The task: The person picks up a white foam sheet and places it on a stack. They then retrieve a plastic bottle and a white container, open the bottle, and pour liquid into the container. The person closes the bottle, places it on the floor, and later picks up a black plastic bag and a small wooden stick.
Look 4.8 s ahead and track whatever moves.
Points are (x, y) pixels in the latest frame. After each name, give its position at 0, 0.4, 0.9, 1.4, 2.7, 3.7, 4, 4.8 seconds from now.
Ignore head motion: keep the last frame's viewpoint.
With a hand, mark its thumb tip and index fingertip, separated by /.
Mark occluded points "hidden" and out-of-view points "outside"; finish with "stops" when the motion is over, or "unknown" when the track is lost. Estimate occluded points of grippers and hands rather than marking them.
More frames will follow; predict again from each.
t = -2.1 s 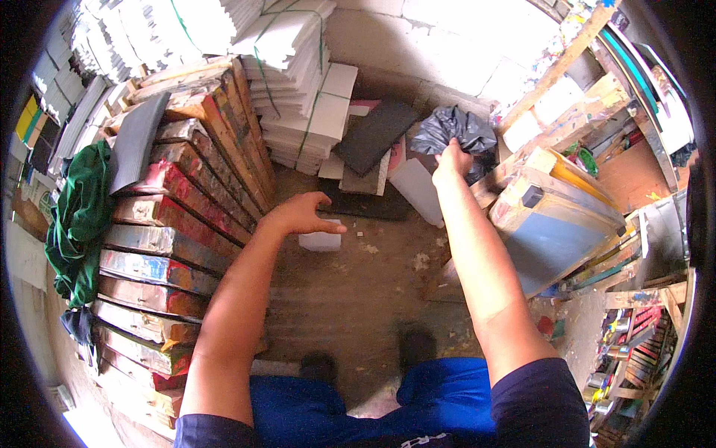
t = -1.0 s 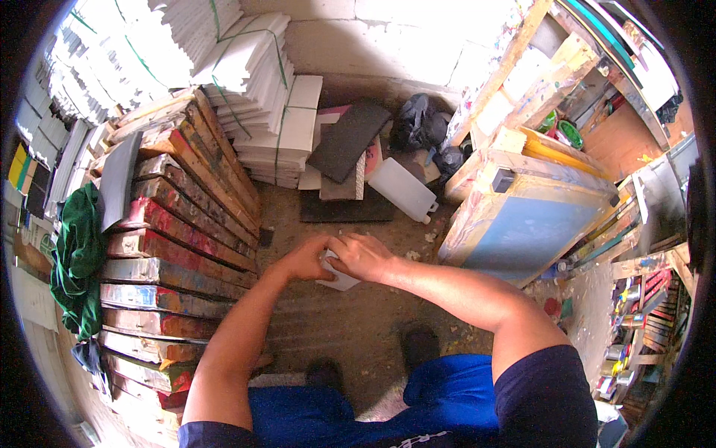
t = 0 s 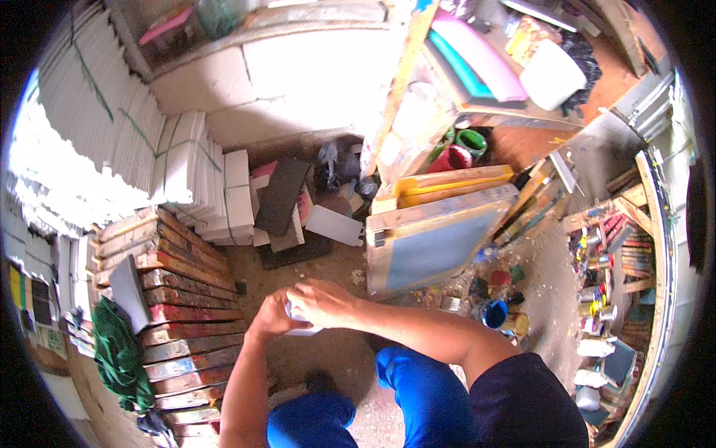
small white plastic bottle: (301, 319) (358, 398) outside outside (590, 389) (616, 240) (626, 250) outside
small flat wooden piece: hidden hidden outside outside outside outside (612, 0) hidden
left hand: (311, 325)/(304, 301) (378, 410)/(367, 381) outside outside (575, 419)/(583, 373) (618, 283)/(598, 208) (624, 290)/(614, 224) outside/(593, 438)
right hand: (296, 309)/(296, 299) (358, 406)/(370, 390) outside unknown

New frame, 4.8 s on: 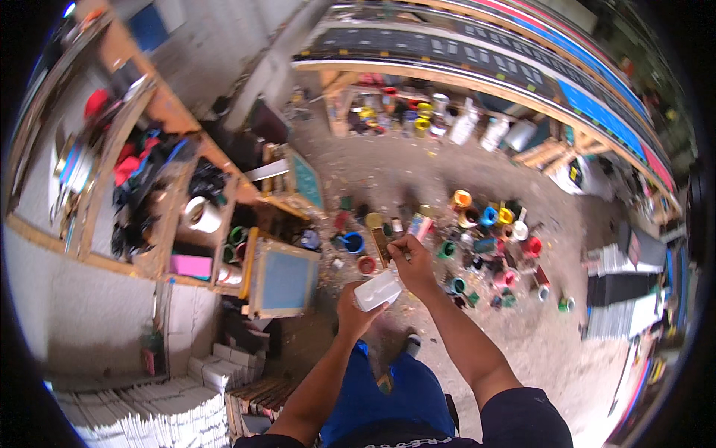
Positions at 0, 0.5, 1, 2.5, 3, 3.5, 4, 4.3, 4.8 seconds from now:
small white plastic bottle: (377, 291) (489, 321) (524, 366) (522, 345) (524, 337) stops
white bottle cap: hidden (523, 318) (533, 384) hidden (536, 346) (534, 355) (533, 354) (532, 354) hidden
small flat wooden piece: (383, 246) (532, 312) (546, 377) (549, 348) (543, 340) (541, 349) stops
left hand: (385, 303)/(367, 286) (486, 334)/(484, 311) (516, 375)/(524, 357) (518, 350)/(519, 341) (521, 342)/(521, 334) stops
right hand: (391, 248)/(393, 249) (524, 315)/(527, 306) (538, 381)/(532, 375) (542, 347)/(545, 343) (539, 341)/(543, 334) (537, 350)/(539, 344) stops

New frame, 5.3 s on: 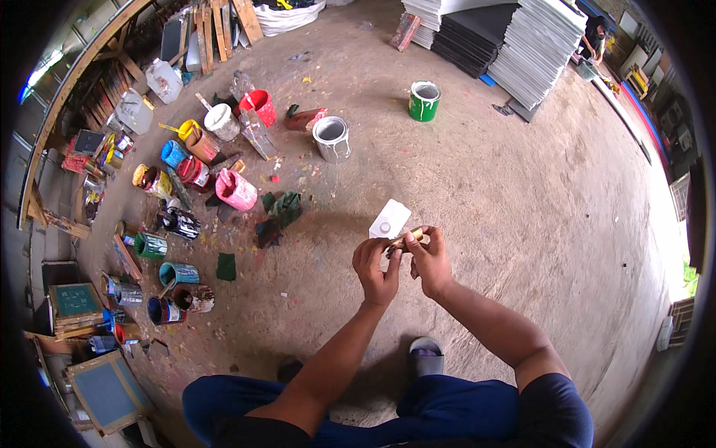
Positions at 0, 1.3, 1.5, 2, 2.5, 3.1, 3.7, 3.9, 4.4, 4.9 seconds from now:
small flat wooden piece: (404, 240) (372, 248) (370, 247) (372, 249) (379, 249) (384, 244) (383, 241) (379, 241) (370, 235) (382, 246)
left hand: (394, 251)/(387, 242) (361, 230)/(367, 232) (362, 228)/(368, 233) (364, 229)/(368, 232) (371, 227)/(374, 231) (375, 223)/(378, 229) (376, 220)/(381, 228) (364, 221)/(374, 224) (355, 221)/(369, 212) (374, 227)/(386, 229)
right hand: (407, 235)/(417, 231) (373, 257)/(378, 249) (371, 257)/(376, 250) (372, 254)/(377, 249) (383, 243)/(387, 243) (383, 229)/(388, 233) (384, 226)/(388, 230) (383, 226)/(385, 228) (379, 227)/(385, 224) (387, 233)/(390, 233)

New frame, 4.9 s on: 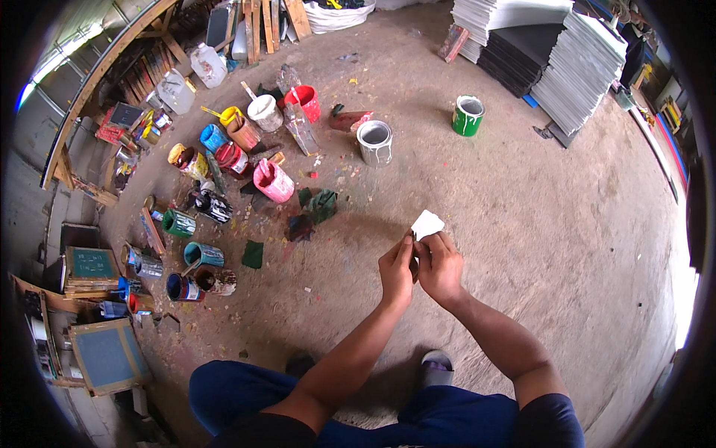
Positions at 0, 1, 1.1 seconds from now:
small flat wooden piece: (414, 255) (405, 229) (405, 229)
left hand: (408, 235)/(420, 239) (407, 227)/(410, 227) (408, 228)/(410, 228)
right hand: (420, 243)/(424, 243) (421, 227)/(423, 216) (420, 228)/(422, 217)

